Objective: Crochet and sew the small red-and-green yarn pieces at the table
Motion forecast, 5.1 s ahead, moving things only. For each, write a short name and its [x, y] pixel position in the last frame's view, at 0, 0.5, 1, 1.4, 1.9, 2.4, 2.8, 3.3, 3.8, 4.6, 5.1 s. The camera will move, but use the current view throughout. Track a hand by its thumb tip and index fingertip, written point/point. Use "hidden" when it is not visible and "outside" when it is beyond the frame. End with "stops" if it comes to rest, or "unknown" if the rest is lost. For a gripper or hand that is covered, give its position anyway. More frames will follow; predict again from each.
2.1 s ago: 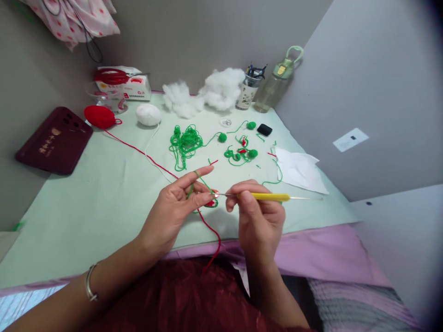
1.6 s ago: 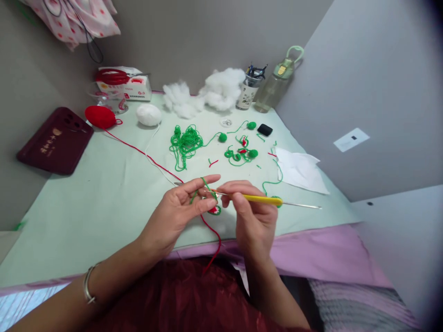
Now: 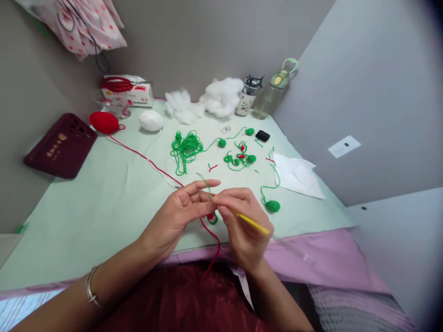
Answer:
yellow crochet hook: [253, 223] [233, 151] [211, 149] [212, 151] [269, 125] [201, 188] [282, 159] [230, 190] [219, 188] [217, 187] [218, 191]
orange thread snips: [200, 190] [200, 190] [200, 190] [200, 190] [200, 190] [189, 186] [257, 138] [211, 171] [207, 175] [203, 174] [207, 170]
small red-and-green crochet piece: [211, 217] [203, 192] [195, 184] [194, 185] [242, 148] stops
red yarn strand: [166, 174] [166, 174] [166, 174] [166, 174] [166, 174] [173, 176] [126, 124] [136, 152] stops
left hand: [219, 201]/[218, 183] [203, 178]/[208, 176] [199, 156]/[203, 162] [196, 161]/[195, 169] [182, 151]/[183, 159] [169, 170]/[169, 178] [124, 110]/[120, 100] [179, 137]/[181, 135] [163, 148]/[169, 151] [166, 157]/[172, 159] [176, 164]/[181, 169]
right hand: [226, 203]/[217, 199] [225, 158]/[213, 154] [203, 151]/[207, 169] [201, 159]/[199, 167] [258, 128]/[249, 133] [202, 195]/[201, 193] [255, 161]/[251, 160] [226, 182]/[219, 183] [219, 182]/[220, 187] [219, 182]/[217, 185] [219, 177]/[217, 183]

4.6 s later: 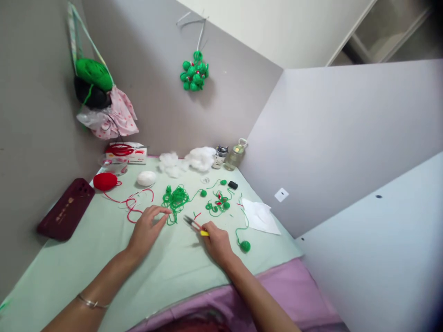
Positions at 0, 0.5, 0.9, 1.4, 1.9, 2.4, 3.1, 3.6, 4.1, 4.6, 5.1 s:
yellow crochet hook: [204, 233] [207, 240] [203, 237] [201, 240] [200, 238] [204, 236] [201, 231] [194, 175] [192, 173] [191, 171] [189, 169]
orange thread snips: [194, 224] [197, 221] [197, 220] [198, 220] [197, 222] [197, 222] [193, 223] [190, 174] [192, 175] stops
left hand: [168, 214]/[171, 215] [175, 219]/[178, 222] [182, 233]/[184, 237] [183, 237]/[182, 237] [181, 235]/[182, 235] [178, 232]/[182, 234] [181, 231]/[183, 235] [177, 237]/[182, 236] [180, 240]/[182, 239] [177, 232]/[182, 234] [171, 224]/[175, 226]
right hand: [205, 229]/[203, 231] [205, 225]/[204, 230] [204, 225]/[204, 232] [204, 223]/[205, 230] [202, 224]/[204, 230] [203, 224]/[203, 229] [202, 222]/[202, 227] [193, 172]/[192, 174] [135, 125]/[135, 128] [154, 104]/[148, 104] [190, 213]/[190, 217]

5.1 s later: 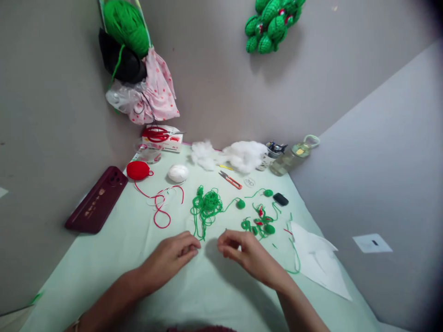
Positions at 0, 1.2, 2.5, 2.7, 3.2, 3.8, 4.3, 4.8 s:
yellow crochet hook: [226, 168] [226, 168] [226, 168] [226, 168] [224, 170] [233, 185] stops
orange thread snips: [230, 180] [230, 180] [225, 175] [229, 179] [228, 191] stops
tangled green yarn: [206, 204] [203, 194] [198, 198] stops
metal yarn needle: hidden [222, 273] [222, 273] [222, 273] [222, 273] [222, 273] [226, 255] [216, 237]
length of green yarn: hidden [306, 236] [201, 231] [199, 229] [199, 228] [198, 226] [198, 226] [214, 238]
left hand: [195, 251]/[199, 252] [200, 196]/[204, 189] [201, 219]/[203, 226] [197, 216]/[199, 222] [198, 217]/[199, 223] [194, 218]/[198, 221] [197, 222]/[204, 220] [219, 248]/[220, 263]
right hand: [221, 248]/[220, 253] [359, 253]/[339, 263] [228, 171]/[225, 170] [230, 173]/[229, 173] [230, 176]/[227, 173] [232, 240]/[232, 244] [227, 259]/[224, 262] [221, 232]/[218, 236]

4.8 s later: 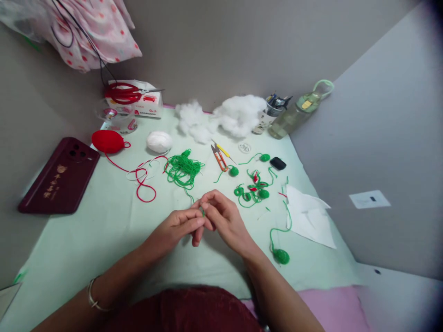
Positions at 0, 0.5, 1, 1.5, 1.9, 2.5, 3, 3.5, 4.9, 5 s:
length of green yarn: [199, 208] [196, 204] [198, 199] [196, 202] stops
left hand: [205, 218]/[207, 232] [189, 200]/[194, 212] [191, 215]/[205, 199] [191, 217]/[204, 197] [191, 216]/[204, 197] [191, 217]/[204, 197] [191, 216]/[205, 195] [191, 215]/[203, 196] [192, 206]/[190, 210] [192, 206]/[189, 211]
right hand: [206, 201]/[204, 206] [207, 198]/[205, 202] [203, 211]/[198, 214] [203, 212]/[194, 211] [202, 214]/[195, 211] [201, 210]/[194, 211] [201, 209]/[196, 211] [202, 209]/[197, 214] [200, 214]/[194, 216] [200, 214]/[194, 215]

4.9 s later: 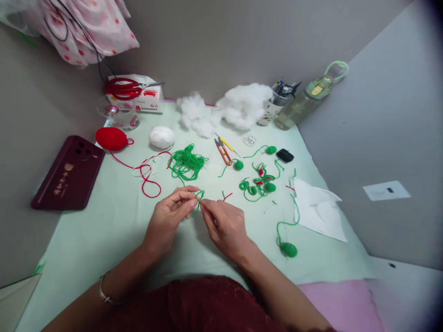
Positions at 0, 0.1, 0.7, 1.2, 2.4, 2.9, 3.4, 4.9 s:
orange thread snips: [223, 152] [223, 152] [223, 152] [223, 152] [220, 140] [180, 174] [190, 213] hidden
metal yarn needle: [199, 200] [199, 200] [203, 193] [192, 193] hidden hidden hidden hidden
length of green yarn: [199, 196] [199, 196] [199, 192] [200, 191] hidden hidden [120, 231] [218, 241]
right hand: [205, 209]/[199, 210] [204, 209]/[199, 210] [210, 203]/[204, 202] [213, 198]/[208, 200] [225, 143]/[222, 145] [177, 184]/[186, 175] [187, 211]/[191, 196] [202, 208]/[197, 208]

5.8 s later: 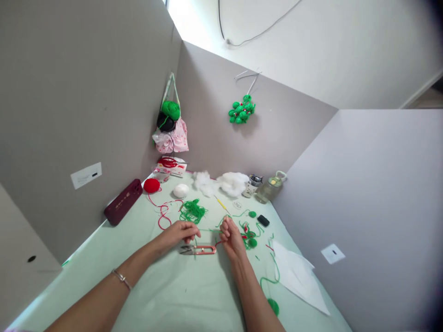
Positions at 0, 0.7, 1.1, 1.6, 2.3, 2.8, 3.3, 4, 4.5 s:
small red-and-green crochet piece: [246, 230] [246, 230] [246, 230] [246, 230] [246, 230] [246, 230] [248, 225] [205, 235] [212, 227]
length of green yarn: [210, 230] [207, 227] [207, 228] [205, 234] [212, 230] [349, 275] [327, 288] [237, 289] [229, 277]
left hand: [201, 231]/[200, 238] [191, 217]/[191, 223] [194, 220]/[193, 226] [193, 223]/[192, 228] [190, 224]/[187, 229] [248, 237]/[246, 239] [265, 239]/[258, 238] [213, 244]/[209, 239] [209, 266]/[207, 256]
right hand: [226, 218]/[226, 221] [225, 220]/[225, 223] [224, 221]/[224, 224] [220, 223]/[221, 225] [241, 216]/[242, 219] [364, 246]/[361, 250] [349, 261]/[336, 258] [219, 242]/[220, 242] [221, 236]/[224, 235]

